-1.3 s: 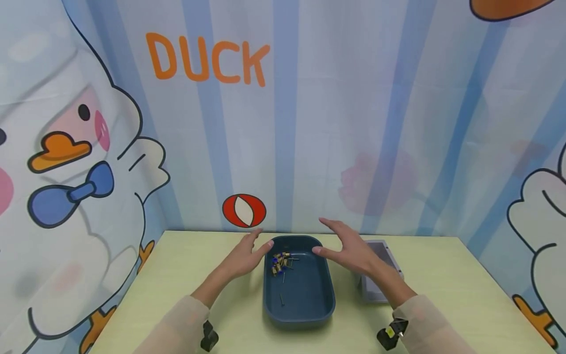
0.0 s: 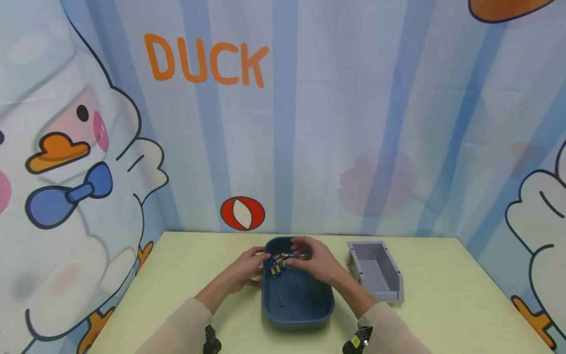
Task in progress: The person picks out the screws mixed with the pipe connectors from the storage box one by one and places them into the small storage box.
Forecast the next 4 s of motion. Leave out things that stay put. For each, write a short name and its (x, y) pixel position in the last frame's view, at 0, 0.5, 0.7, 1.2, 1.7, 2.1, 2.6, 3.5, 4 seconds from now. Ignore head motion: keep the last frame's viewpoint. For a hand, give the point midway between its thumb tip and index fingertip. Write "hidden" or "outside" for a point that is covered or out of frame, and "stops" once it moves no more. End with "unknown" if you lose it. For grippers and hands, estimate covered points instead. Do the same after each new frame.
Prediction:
thin metal screw: (280, 300) (280, 300) (280, 300) (280, 300) (280, 300) hidden hidden (282, 298) (294, 277)
right hand: (288, 245) (282, 253) (280, 258) (277, 272) (278, 283) (280, 289) (282, 291) (286, 286) (297, 270)

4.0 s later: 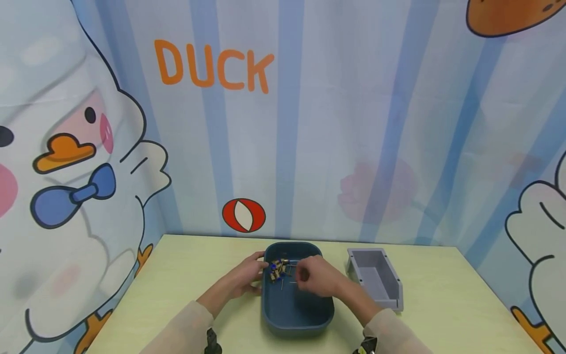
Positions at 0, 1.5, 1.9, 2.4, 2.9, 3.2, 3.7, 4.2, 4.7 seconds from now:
thin metal screw: (294, 282) (328, 263) (338, 260) (347, 257) (356, 255) (360, 256) (361, 256) (360, 259) (361, 261)
right hand: (297, 275) (328, 258) (338, 257) (346, 253) (354, 252) (357, 254) stops

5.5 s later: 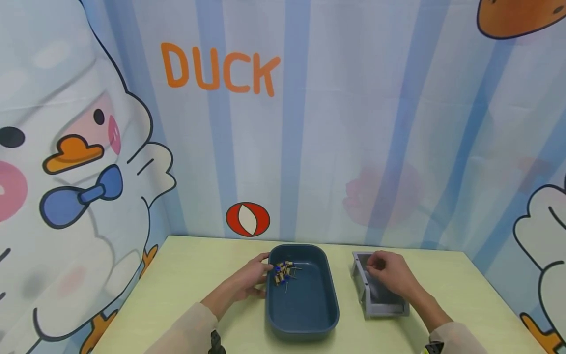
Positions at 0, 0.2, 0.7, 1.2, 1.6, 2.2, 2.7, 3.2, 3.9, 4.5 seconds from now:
right hand: (361, 261) (360, 259) (344, 253) (325, 252) (311, 256) (299, 257) (293, 260) (286, 262) (284, 265) (286, 269)

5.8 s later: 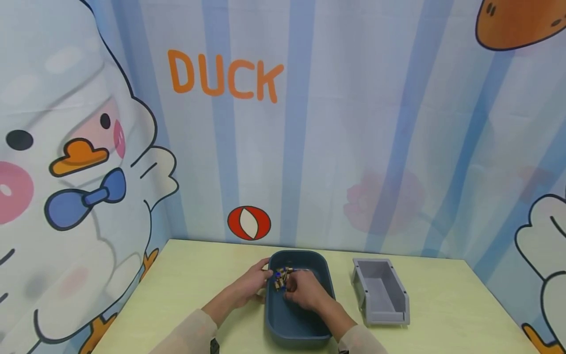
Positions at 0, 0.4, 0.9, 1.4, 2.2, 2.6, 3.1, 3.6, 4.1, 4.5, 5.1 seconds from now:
thin metal screw: hidden hidden hidden (285, 293) (285, 293) (281, 288) (286, 286) (298, 279) (313, 274) (331, 272) (355, 264)
right hand: (286, 283) (288, 285) (288, 284) (286, 286) (286, 283) (284, 280) (289, 279) (301, 271) (315, 267) (330, 265) (352, 259)

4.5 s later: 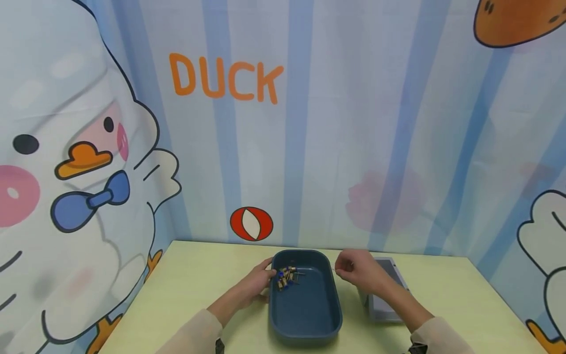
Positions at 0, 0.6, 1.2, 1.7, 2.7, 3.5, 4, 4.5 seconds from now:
thin metal screw: (333, 270) (357, 262) (364, 259) (369, 259) (372, 267) (370, 273) hidden hidden
right hand: (332, 264) (354, 258) (360, 255) (364, 253) (367, 262) (364, 267) (362, 264) (345, 257)

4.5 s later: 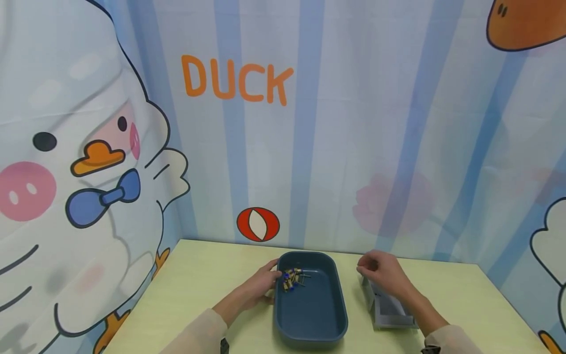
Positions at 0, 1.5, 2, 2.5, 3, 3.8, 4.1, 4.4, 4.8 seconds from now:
right hand: (351, 260) (310, 258) (302, 258) (298, 261) (295, 264) (297, 271) (298, 272) stops

